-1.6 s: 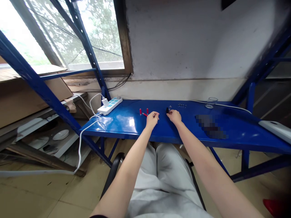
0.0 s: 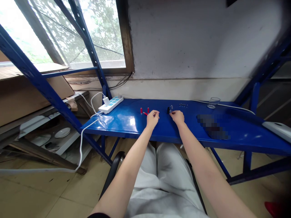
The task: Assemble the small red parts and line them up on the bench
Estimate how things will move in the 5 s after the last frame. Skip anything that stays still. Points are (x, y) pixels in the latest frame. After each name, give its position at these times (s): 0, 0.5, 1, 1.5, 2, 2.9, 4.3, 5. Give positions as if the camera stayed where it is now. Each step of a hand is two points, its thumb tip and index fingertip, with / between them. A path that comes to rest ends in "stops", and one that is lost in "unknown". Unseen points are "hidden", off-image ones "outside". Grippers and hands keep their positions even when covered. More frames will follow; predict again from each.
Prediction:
small red part: (148, 110) (148, 110) (150, 110) (152, 109) (154, 109) (159, 112) (159, 113) (160, 116)
left hand: (158, 113)/(160, 114) (146, 106)/(146, 102) (151, 108)/(148, 105) (149, 109)/(149, 109) (151, 108)/(154, 107) (157, 111)/(159, 111) (159, 112)/(159, 112) (158, 113)/(158, 114)
right hand: (170, 114)/(171, 114) (174, 112)/(174, 110) (169, 111)/(168, 110) (168, 111)/(168, 111) (166, 112)/(166, 111) (164, 112)/(164, 115) (161, 115)/(159, 116) (160, 117)/(159, 118)

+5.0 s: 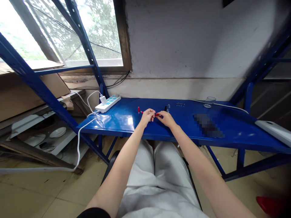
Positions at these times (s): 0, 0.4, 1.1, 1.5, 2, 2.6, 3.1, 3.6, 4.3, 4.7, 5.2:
small red part: (157, 114) (168, 113) (166, 112) stops
small red part: (142, 112) (142, 112) (142, 112) (142, 112) (142, 112) (142, 112) (142, 112) (142, 112) hidden hidden (152, 109)
left hand: (155, 112)/(155, 113) (153, 110)/(153, 113) (153, 111)/(154, 113) (154, 111)/(154, 113) (154, 111)/(154, 114) (154, 111)/(154, 114) (153, 110)/(153, 114) (141, 108)/(144, 110) (147, 114)/(146, 114) (145, 115)/(147, 114) (149, 112)/(150, 110)
right hand: (157, 116)/(156, 117) (166, 115)/(167, 116) (166, 115)/(167, 116) (165, 114)/(167, 116) (170, 115)/(170, 114) (168, 115)/(169, 115) (168, 115)/(169, 114) (173, 111)/(173, 110) (173, 111)/(171, 110) (173, 110)/(171, 110) (164, 112)/(162, 111)

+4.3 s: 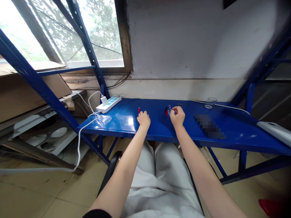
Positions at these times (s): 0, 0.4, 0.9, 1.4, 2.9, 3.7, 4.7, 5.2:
small red part: hidden hidden (153, 110) (158, 113) (156, 112) (152, 109) (154, 112) (154, 112)
left hand: (148, 115)/(147, 114) (146, 116)/(148, 115) (150, 113)/(151, 111) (154, 115)/(156, 112) (153, 110)/(154, 112) (154, 110)/(154, 110) (156, 113)/(154, 113) (157, 114)/(156, 114)
right hand: (174, 111)/(173, 111) (175, 111)/(173, 111) (165, 113)/(163, 112) (162, 112)/(162, 113) (159, 115)/(158, 113) (159, 115)/(157, 112) (170, 115)/(171, 116) (170, 116)/(171, 117)

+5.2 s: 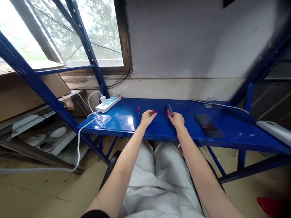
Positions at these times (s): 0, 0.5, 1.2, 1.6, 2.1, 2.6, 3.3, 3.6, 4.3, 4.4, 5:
small red part: (139, 110) (139, 110) (139, 110) (139, 110) (139, 110) (144, 111) (152, 113) (154, 114) stops
small red part: (154, 111) (165, 114) stops
left hand: (157, 114)/(155, 114) (166, 116)/(164, 116) (168, 117)/(166, 118) (157, 105)/(154, 102) (140, 104)/(138, 101) (140, 107)/(140, 109) (149, 109)/(151, 111) (152, 111)/(153, 113) stops
right hand: (170, 116)/(170, 117) (170, 116)/(171, 117) (178, 112)/(174, 112) (181, 111)/(176, 109) (169, 113)/(164, 113) (167, 114)/(162, 114) (157, 116)/(156, 114) stops

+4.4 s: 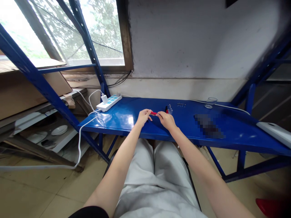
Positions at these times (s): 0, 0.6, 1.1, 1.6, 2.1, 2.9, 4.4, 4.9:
small red part: (154, 113) (154, 113) (153, 112) (151, 110) (155, 111) (167, 115) (159, 107) (159, 107)
left hand: (151, 110)/(152, 112) (153, 111)/(153, 112) (151, 109)/(152, 110) (152, 110)/(152, 110) (159, 113)/(157, 113) (168, 118)/(165, 119) (157, 109)/(157, 108) (157, 109)/(157, 108)
right hand: (157, 115)/(156, 114) (158, 115)/(157, 114) (158, 115)/(157, 112) (158, 116)/(157, 114) (169, 112)/(168, 111) (170, 118)/(170, 119) (168, 109)/(168, 109) (166, 112)/(166, 113)

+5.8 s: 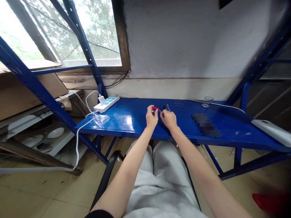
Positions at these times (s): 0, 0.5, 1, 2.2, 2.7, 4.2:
small red part: (155, 108) (161, 109) (160, 112) (150, 107) (139, 110) (138, 110)
left hand: (157, 110)/(154, 105) (161, 112)/(162, 106) (158, 110)/(159, 108) (152, 111)/(150, 111) (140, 114)/(138, 115) (159, 112)/(158, 112)
right hand: (162, 113)/(162, 115) (163, 113)/(164, 115) (161, 113)/(162, 115) (160, 114)/(158, 111) (162, 112)/(161, 111) (168, 116)/(169, 116)

